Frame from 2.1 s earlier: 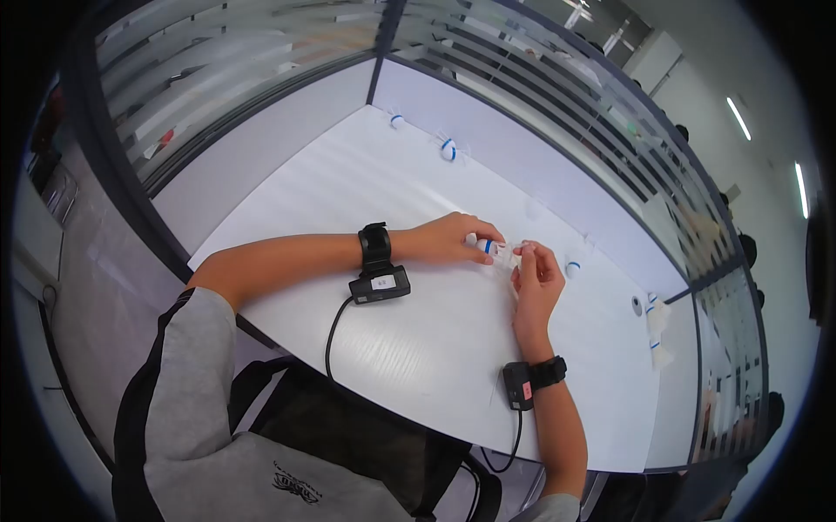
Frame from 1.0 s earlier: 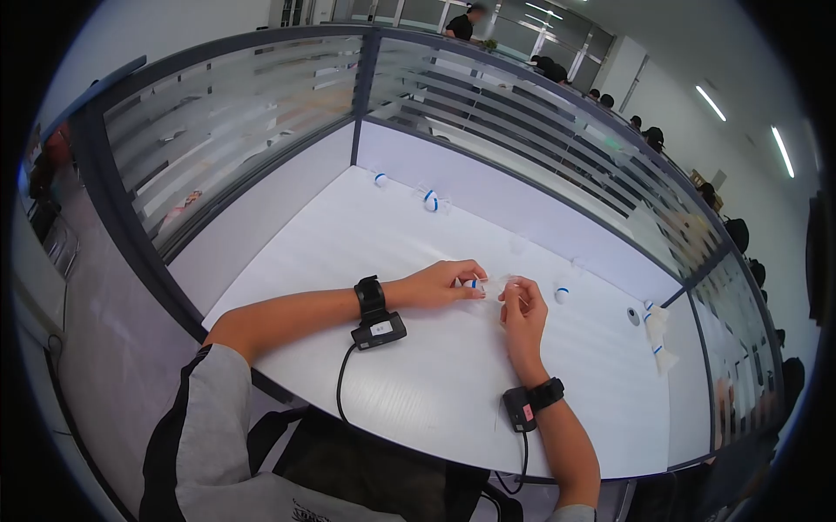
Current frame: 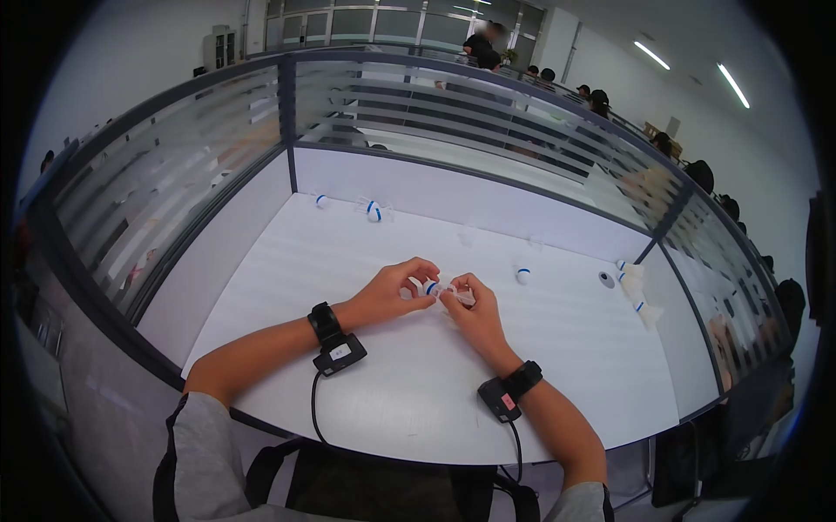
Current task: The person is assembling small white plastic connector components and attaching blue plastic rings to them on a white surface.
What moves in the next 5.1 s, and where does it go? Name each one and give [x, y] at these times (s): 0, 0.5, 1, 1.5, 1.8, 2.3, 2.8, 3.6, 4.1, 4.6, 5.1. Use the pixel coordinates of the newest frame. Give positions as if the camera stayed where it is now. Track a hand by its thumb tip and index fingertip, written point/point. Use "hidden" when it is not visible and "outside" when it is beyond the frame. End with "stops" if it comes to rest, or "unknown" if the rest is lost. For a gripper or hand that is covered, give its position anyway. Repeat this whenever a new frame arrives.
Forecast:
right hand: [442, 291]/[448, 290] [443, 297]/[443, 304] [443, 296]/[442, 303] [452, 283]/[451, 292] [455, 287]/[456, 295] [452, 287]/[446, 289] [443, 297]/[446, 301] [439, 292]/[443, 299] [437, 297]/[443, 304] [468, 278]/[449, 289] [488, 277]/[454, 278]

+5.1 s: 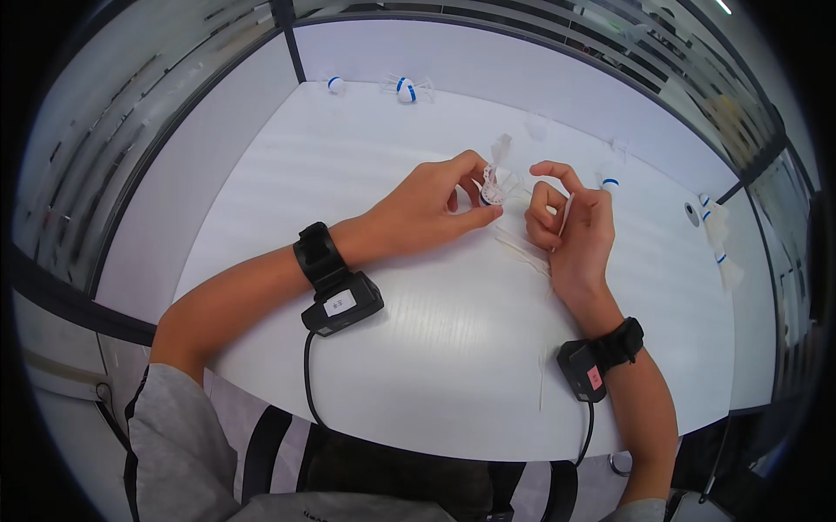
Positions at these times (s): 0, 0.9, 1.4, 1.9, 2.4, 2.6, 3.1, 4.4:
stripped white shuttlecock with blue band: [492, 192] [490, 196] [494, 198] [485, 187] [471, 183] [470, 178] [471, 169] [482, 189]
thin white feather shaft: [564, 215] [545, 217] [539, 211] [525, 183] [515, 156] [509, 161] [520, 160] [520, 176]
left hand: [500, 214]/[484, 184] [497, 220]/[486, 191] [493, 221]/[486, 190] [492, 210]/[485, 179] [473, 202]/[470, 172] [468, 202]/[463, 175] [474, 191]/[469, 164] [468, 210]/[486, 177]
right hand: [584, 183]/[531, 179] [559, 175]/[541, 159] [546, 172]/[524, 174] [553, 172]/[539, 165] [537, 176]/[535, 161] [533, 176]/[530, 163] [551, 170]/[546, 160] [544, 177]/[537, 168]

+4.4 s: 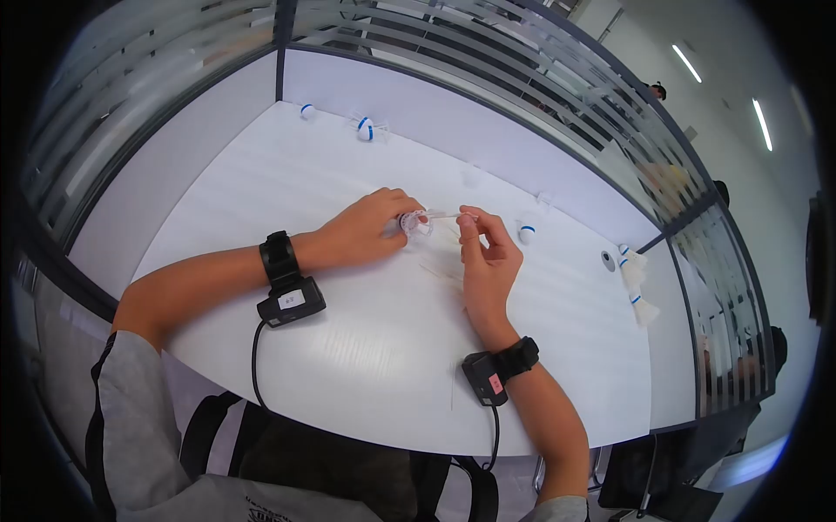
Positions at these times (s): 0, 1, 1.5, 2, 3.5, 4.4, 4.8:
thin white feather shaft: [444, 217] [441, 220] [437, 217] [440, 219] [432, 229] stops
left hand: [399, 239]/[418, 214] [402, 236]/[415, 222] [402, 238]/[416, 217] [400, 235]/[416, 216] [404, 243]/[421, 226] stops
right hand: [463, 220]/[458, 212] [461, 219]/[457, 221] [454, 221]/[448, 223] [458, 218]/[452, 220] [444, 230]/[441, 228] [438, 234]/[432, 231] [439, 233]/[433, 235]

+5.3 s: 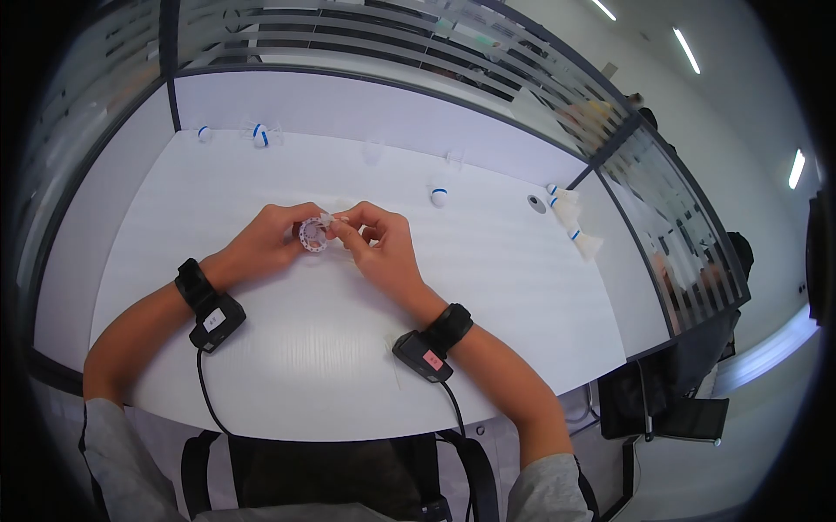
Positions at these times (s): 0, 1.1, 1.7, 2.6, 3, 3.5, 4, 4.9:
stripped white shuttlecock with blue band: [312, 235] [305, 207] [319, 230] [327, 213] [333, 207] [343, 231] [357, 214] [342, 235]
left hand: [311, 241]/[324, 226] [315, 214]/[318, 190] [319, 214]/[308, 223] [324, 228]/[327, 188] [322, 230]/[327, 190] [306, 219]/[315, 210] [306, 204]/[307, 185] [310, 207]/[314, 186]
right hand: [336, 224]/[335, 230] [332, 220]/[352, 177] [312, 262]/[350, 175] [318, 241]/[366, 175] [331, 230]/[353, 182] [332, 239]/[335, 209] [343, 219]/[351, 188] [312, 242]/[329, 190]

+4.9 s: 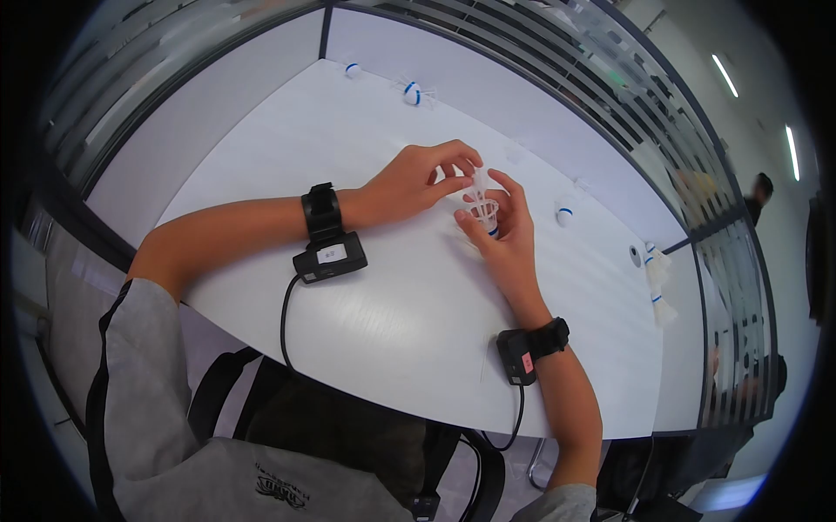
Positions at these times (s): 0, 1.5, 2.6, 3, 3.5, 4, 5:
stripped white shuttlecock with blue band: [487, 219] [520, 187] [513, 188] [510, 189] [509, 190] [509, 190] [501, 197]
thin pale feather shaft: hidden hidden [458, 202] [474, 207] [484, 189] [482, 173] [443, 167]
left hand: [468, 181]/[477, 163] [456, 269]/[487, 255] [455, 209]/[464, 208] [459, 203]/[467, 199] [466, 186]/[472, 184] [466, 164]/[472, 170] [468, 176]/[478, 151]
right hand: [457, 215]/[486, 173] [507, 187]/[501, 192] [501, 186]/[494, 193] [500, 188]/[492, 195] [497, 190]/[492, 195] [496, 191]/[491, 195] [490, 196]/[485, 203]

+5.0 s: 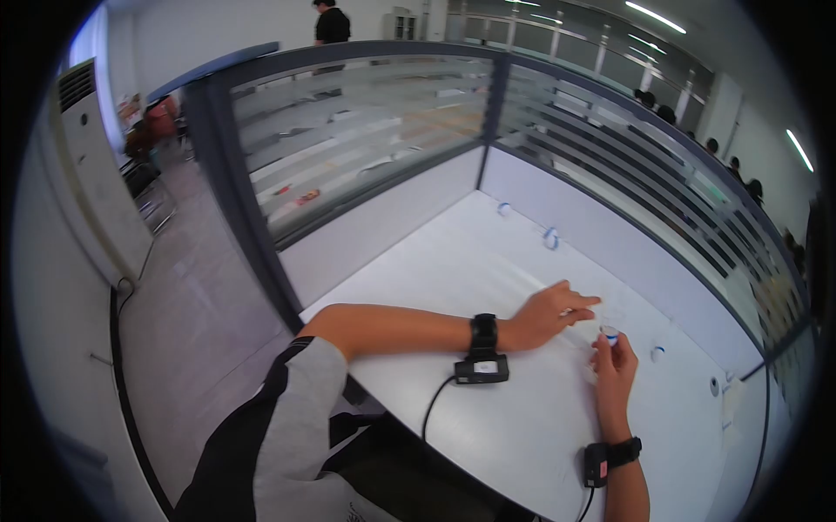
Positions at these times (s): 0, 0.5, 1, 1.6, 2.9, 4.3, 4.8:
thin pale feather shaft: [572, 311] hidden hidden hidden [597, 317] [603, 326] [604, 325]
left hand: [589, 320]/[599, 299] [575, 307]/[595, 287] [587, 310]/[589, 302] [585, 311]/[587, 310] [583, 301]/[588, 300] [587, 319]/[592, 314] [589, 322]/[594, 315]
right hand: [602, 336]/[597, 340] [597, 337]/[594, 344] [596, 340]/[598, 333] [600, 337]/[605, 329] [600, 345]/[613, 332] [609, 346]/[615, 339] [620, 341]/[615, 334]

